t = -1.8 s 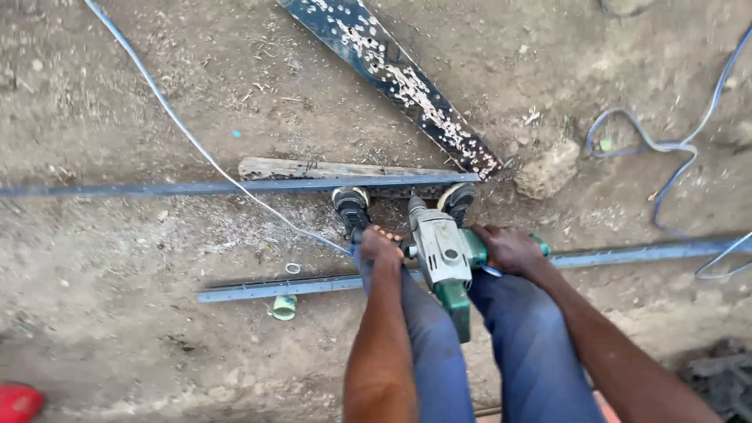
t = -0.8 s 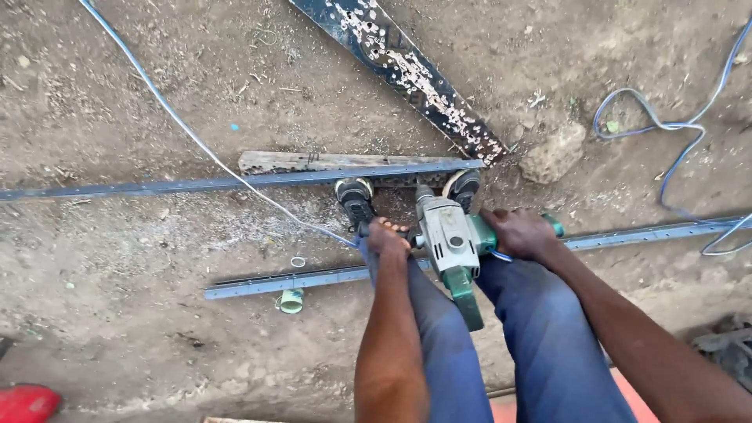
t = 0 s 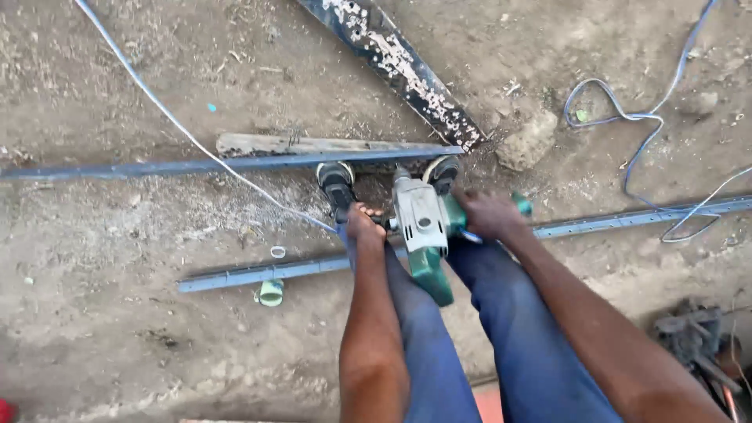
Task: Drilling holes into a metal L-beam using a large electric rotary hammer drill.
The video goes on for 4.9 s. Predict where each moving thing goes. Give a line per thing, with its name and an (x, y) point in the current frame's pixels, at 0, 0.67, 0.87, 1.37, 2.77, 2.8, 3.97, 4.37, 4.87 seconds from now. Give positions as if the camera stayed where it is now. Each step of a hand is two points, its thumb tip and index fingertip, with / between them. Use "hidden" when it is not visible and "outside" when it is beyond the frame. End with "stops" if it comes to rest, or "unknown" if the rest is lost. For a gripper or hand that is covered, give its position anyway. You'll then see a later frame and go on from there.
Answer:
grey and green electric drill: (422, 223) (440, 240) (438, 240) (441, 234) (447, 232) (451, 231) (439, 225) stops
left hand: (361, 208)/(364, 214) (379, 202)/(380, 205) (377, 205)/(377, 208) (376, 197)/(378, 202) (359, 228)/(363, 232) (359, 229)/(364, 232) (375, 239)/(377, 221) (370, 249)/(386, 226) (385, 235)/(383, 222)
right hand: (474, 234)/(458, 202) (471, 250)/(463, 221) (464, 253)/(460, 224) (469, 250)/(463, 219) (485, 234)/(474, 206) (487, 234)/(475, 206) (490, 223)/(472, 200) stops

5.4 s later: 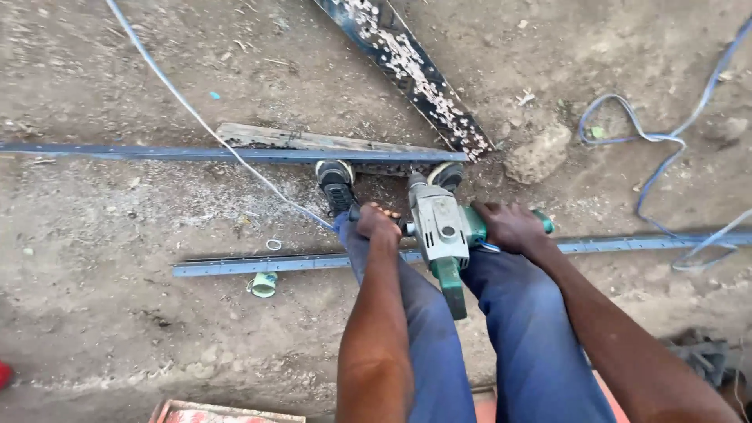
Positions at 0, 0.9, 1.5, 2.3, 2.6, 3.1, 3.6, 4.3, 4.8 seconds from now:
grey and green electric drill: (441, 230) (441, 239) (395, 292) (374, 291) (388, 284) (434, 288) (452, 271) (453, 265) (442, 253)
long blue-grey metal L-beam: (235, 154) (235, 154) (235, 154) (237, 164) (251, 169) (258, 173) stops
left hand: (370, 244)/(369, 232) (383, 204)/(385, 210) (352, 264)/(344, 273) (344, 281)/(336, 290) (344, 268)/(340, 278) (380, 249)/(376, 260) (419, 221)/(415, 222) (420, 217)/(414, 218) (401, 187)/(399, 196)
right hand: (493, 235)/(478, 210) (497, 246)/(480, 215) (465, 251)/(454, 234) (449, 170)/(455, 174) (437, 183)/(439, 176) (471, 299)/(455, 265) (474, 290)/(474, 263) (474, 284)/(474, 259) (473, 274)/(475, 246)

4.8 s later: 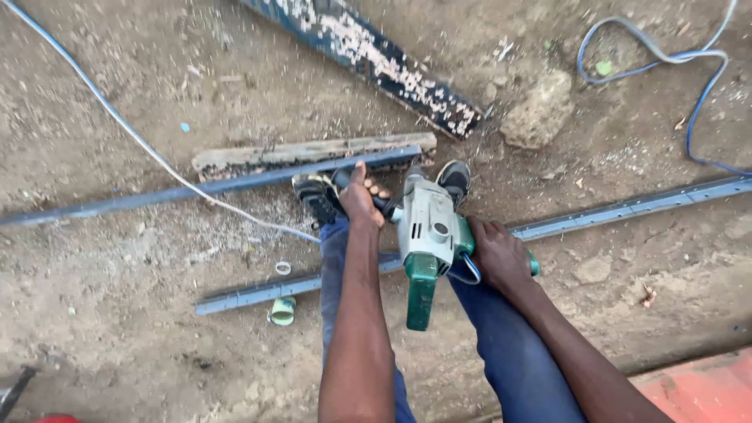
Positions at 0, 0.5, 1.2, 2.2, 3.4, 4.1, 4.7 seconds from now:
left hand: (365, 167)/(366, 177) (364, 195)/(364, 200) (366, 193)/(365, 196) (357, 191)/(366, 192) (365, 195)/(368, 203) (345, 206)/(351, 201) (365, 232)/(368, 217)
right hand: (473, 250)/(469, 217) (487, 245)/(476, 215) (488, 236)/(476, 207) (478, 235)/(477, 205) (490, 233)/(479, 206) (489, 233)/(478, 207) (484, 239)/(475, 202)

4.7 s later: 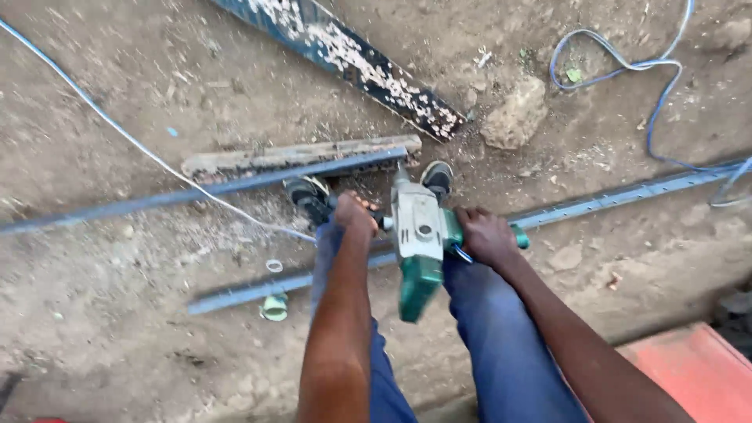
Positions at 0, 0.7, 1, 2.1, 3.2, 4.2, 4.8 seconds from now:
grey and green electric drill: (419, 228) (418, 239) (416, 234) (414, 241) (435, 233) (442, 251) (376, 307)
left hand: (355, 239)/(358, 224) (353, 210)/(357, 209) (356, 226)/(363, 228) (356, 214)/(356, 215) (360, 208)/(365, 215) (375, 225)/(372, 228) (340, 293)/(338, 310)
right hand: (466, 248)/(457, 213) (466, 248)/(457, 218) (472, 241)/(461, 212) (472, 242)/(461, 214) (483, 227)/(470, 206) (487, 260)/(473, 230) (438, 248)/(422, 227)

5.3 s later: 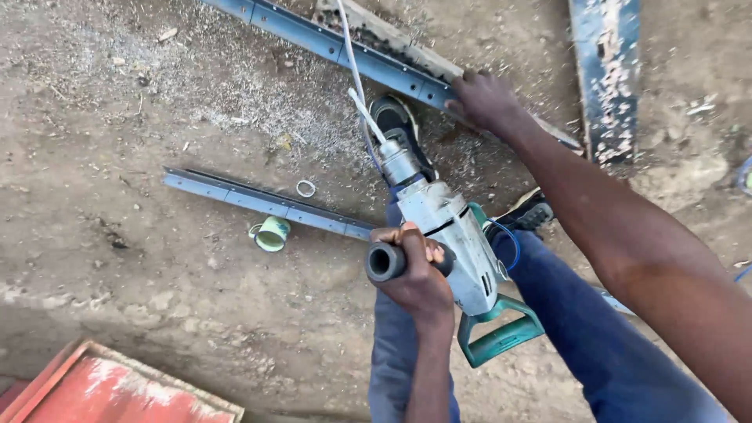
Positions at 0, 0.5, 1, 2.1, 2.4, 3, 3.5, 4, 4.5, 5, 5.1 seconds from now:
grey and green electric drill: (449, 247) (473, 260) (515, 239) (472, 257) (473, 241) (467, 236) (469, 237) (495, 237) (481, 232) (438, 229) (433, 224)
long blue-grey metal L-beam: (311, 38) (397, 69) (477, 118) (423, 21) (397, 62) (428, 101) (433, 89) (461, 105) (459, 90) (425, 89) (423, 89)
left hand: (412, 230)/(407, 250) (428, 237)/(424, 260) (478, 220)/(471, 236) (441, 227)/(440, 243) (448, 222)/(442, 241) (442, 208)/(440, 226) (446, 212)/(444, 224) (464, 211)/(461, 228) (452, 208)/(447, 220) (422, 208)/(422, 225) (422, 208)/(422, 223)
right hand: (452, 99)/(464, 86) (630, 180)/(620, 158) (721, 235)/(721, 212) (594, 99)/(608, 98) (578, 158)/(578, 143) (534, 182)/(546, 168) (566, 167)/(566, 150) (526, 132)/(529, 124) (531, 112)/(525, 118) (525, 143)/(520, 133) (518, 140)/(514, 129)

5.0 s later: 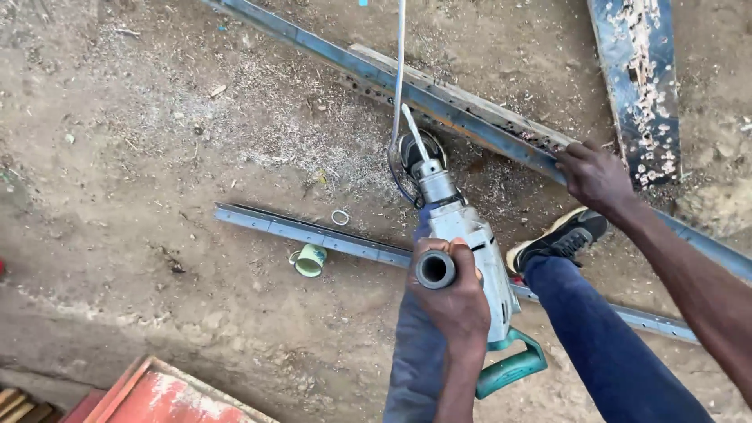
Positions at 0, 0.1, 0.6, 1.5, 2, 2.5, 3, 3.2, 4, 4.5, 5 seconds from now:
grey and green electric drill: (470, 264) (465, 260) (484, 259) (559, 291) (641, 371) (631, 346) (649, 313) (655, 307) (681, 270) (699, 213) (672, 184)
long blue-grey metal L-beam: (452, 115) (450, 115) (439, 103) (527, 137) (560, 137) (560, 137) (560, 137) (555, 132) (513, 138) (488, 135) (492, 138)
left hand: (454, 244)/(455, 261) (454, 244)/(454, 259) (461, 243)/(462, 258) (515, 254)/(510, 264) (612, 307)/(611, 327) (620, 262)/(608, 262) (595, 258)/(592, 267) (593, 263)/(591, 270) (636, 216)/(636, 232) (656, 161)/(652, 165) (638, 152)/(638, 166)
right hand: (558, 163)/(552, 152) (551, 160)/(546, 149) (554, 144)/(553, 135) (575, 190)/(573, 168) (654, 392)/(645, 331) (639, 390)/(640, 342) (696, 191)/(700, 156) (666, 176)/(670, 170) (652, 181)/(651, 177) (632, 186)/(628, 190) (638, 186)/(630, 194)

